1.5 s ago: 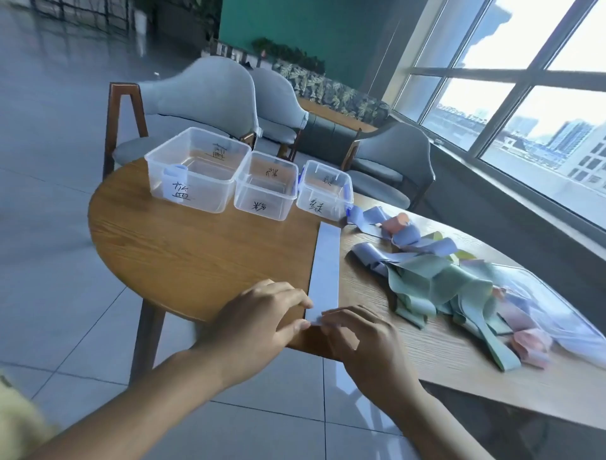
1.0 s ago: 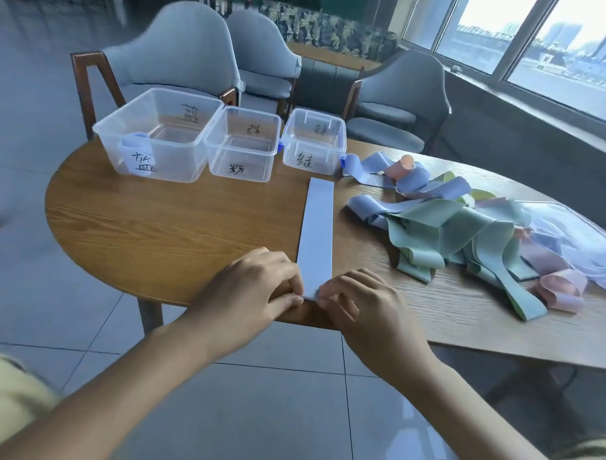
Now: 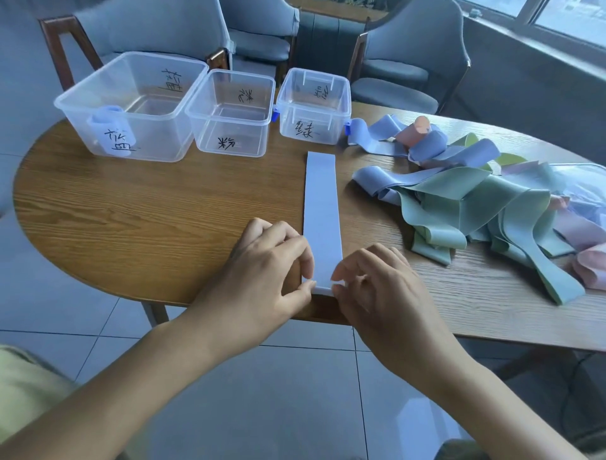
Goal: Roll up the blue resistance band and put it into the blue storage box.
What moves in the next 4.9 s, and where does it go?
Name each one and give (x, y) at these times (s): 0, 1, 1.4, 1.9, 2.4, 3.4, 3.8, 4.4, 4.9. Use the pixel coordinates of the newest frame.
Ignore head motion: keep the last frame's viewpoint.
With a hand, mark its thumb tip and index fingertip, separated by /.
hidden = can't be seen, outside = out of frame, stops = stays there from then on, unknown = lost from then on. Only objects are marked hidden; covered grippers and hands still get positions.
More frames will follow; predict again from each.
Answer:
blue resistance band: (322, 220) (323, 222) (323, 217) (324, 211) (323, 209) (321, 203) (320, 195) (320, 189) (324, 213)
left hand: (317, 280)/(308, 278) (321, 282)/(313, 284) (319, 266)/(316, 268) (319, 270)/(313, 271) (310, 275)/(309, 258) (308, 267)/(292, 227) stops
right hand: (338, 287)/(335, 285) (340, 284)/(341, 293) (336, 271)/(337, 274) (335, 255)/(334, 253) (336, 267)/(338, 262) (340, 251)/(337, 232) (332, 241)/(331, 224) (332, 224)/(328, 210) (343, 253)/(341, 239)

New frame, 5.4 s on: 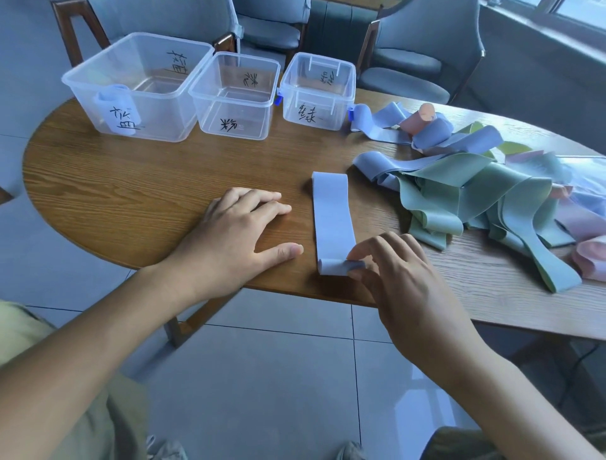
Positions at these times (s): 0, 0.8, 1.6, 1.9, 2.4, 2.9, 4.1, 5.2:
blue resistance band: (334, 229) (335, 227) (333, 214) (332, 211) (333, 208) (331, 210) (331, 202) (329, 185)
left hand: (301, 244)/(291, 207) (300, 244)/(290, 208) (304, 242)/(297, 209) (314, 238)/(315, 214) (323, 244)/(319, 211) (318, 239)/(314, 211) (288, 228)/(281, 208) (288, 229)/(282, 206)
right hand: (360, 269)/(355, 264) (360, 264)/(358, 265) (347, 256)/(345, 234) (340, 254)/(346, 220) (350, 233)/(366, 195) (349, 252)/(344, 216) (348, 227)/(337, 210) (350, 194)/(337, 180)

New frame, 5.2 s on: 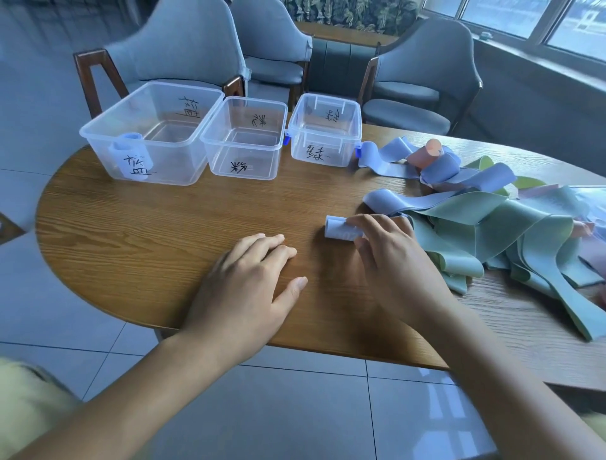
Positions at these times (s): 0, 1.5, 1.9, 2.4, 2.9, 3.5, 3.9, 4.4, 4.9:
blue resistance band: (342, 229) (321, 214) (284, 241) (261, 248) (244, 224) (154, 110) (133, 122) (140, 145) (142, 156)
left hand: (301, 278)/(294, 252) (295, 264)/(289, 237) (269, 249)/(263, 222) (261, 268)/(251, 246) (235, 261)/(222, 221) (220, 257)/(207, 219) stops
right hand: (363, 238)/(350, 223) (333, 224)/(328, 206) (300, 244)/(286, 219) (283, 249)/(270, 222) (269, 220)/(262, 206) (196, 102)/(184, 99) (154, 113)/(148, 111) (152, 140)/(151, 136) (154, 142)/(149, 145)

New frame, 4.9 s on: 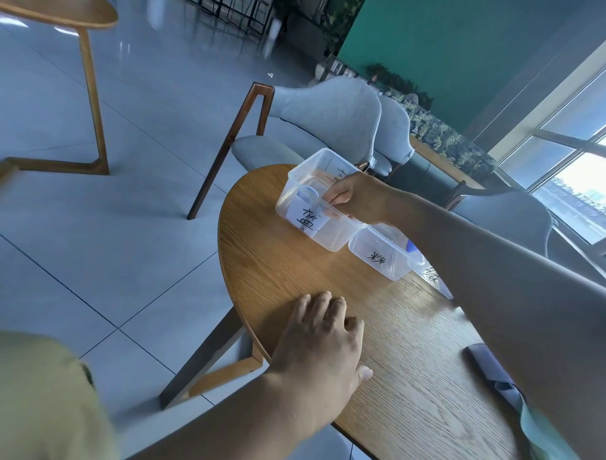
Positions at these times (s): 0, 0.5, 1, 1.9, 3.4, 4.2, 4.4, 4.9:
blue resistance band: (491, 372) (491, 372) (491, 372) (491, 372) (431, 366) (416, 357) (413, 366) (419, 367)
left hand: (372, 355)/(358, 307) (374, 354)/(358, 307) (364, 377)/(343, 335) (373, 367)/(342, 333) (397, 375)/(392, 325) (438, 386)/(427, 345) (436, 358)/(414, 339) (431, 361)/(416, 348)
right hand: (329, 206)/(321, 204) (338, 204)/(326, 201) (353, 200)/(339, 198) (476, 331)/(471, 323) (438, 384)/(433, 367) (450, 376)/(448, 366) (455, 397)/(453, 379) (480, 410)/(476, 400)

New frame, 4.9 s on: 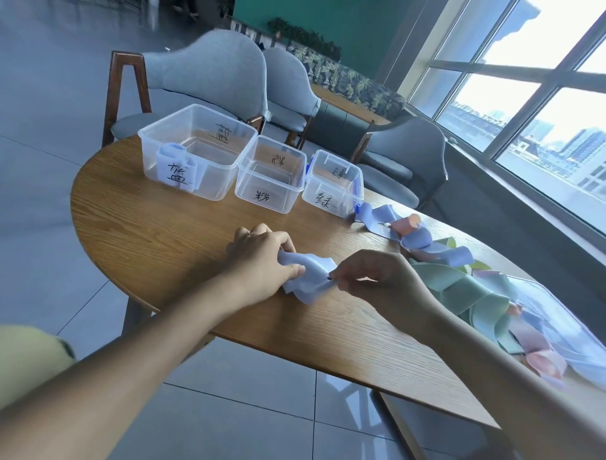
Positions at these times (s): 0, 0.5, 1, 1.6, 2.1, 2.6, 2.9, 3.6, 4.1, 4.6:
blue resistance band: (309, 275) (309, 243) (319, 239) (318, 261) (304, 271) (300, 276) (299, 281) (293, 290) (309, 276) (313, 267)
left hand: (305, 263)/(292, 258) (297, 213)/(289, 212) (303, 227)/(294, 218) (313, 302)/(301, 292) (300, 311)/(298, 301) (293, 321)/(295, 284) (299, 332)/(294, 326) (282, 361)/(282, 360) (297, 342)/(291, 346) (311, 337)/(308, 340)
right hand: (343, 286)/(336, 279) (363, 279)/(363, 277) (366, 243)/(365, 244) (351, 210)/(341, 208) (335, 246)/(334, 252) (318, 304)/(320, 295) (308, 324)/(314, 325) (320, 227)/(312, 229) (339, 215)/(332, 214) (346, 202)/(338, 198)

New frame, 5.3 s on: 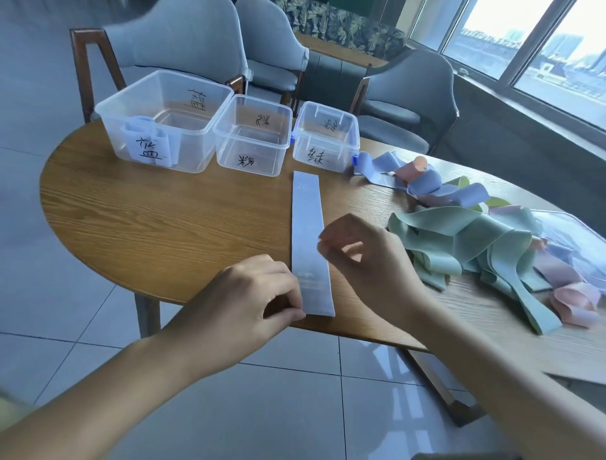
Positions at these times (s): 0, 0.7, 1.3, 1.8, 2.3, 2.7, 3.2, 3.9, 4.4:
blue resistance band: (309, 245) (313, 242) (315, 239) (314, 239) (313, 239) (314, 238) (314, 234) (314, 230) (312, 225)
left hand: (305, 313)/(295, 315) (307, 312)/(298, 311) (306, 298)/(303, 291) (304, 299)/(300, 304) (312, 300)/(303, 301) (313, 282)/(301, 293) (311, 274)/(307, 275) (303, 289)/(298, 274) (307, 282)/(303, 247)
right hand: (323, 245)/(322, 242) (327, 311)/(329, 314) (327, 299)/(327, 294) (326, 297)/(333, 299) (328, 303)/(333, 309) (325, 290)/(327, 299) (326, 274)/(325, 270) (331, 276)/(329, 275) (331, 284)/(322, 268)

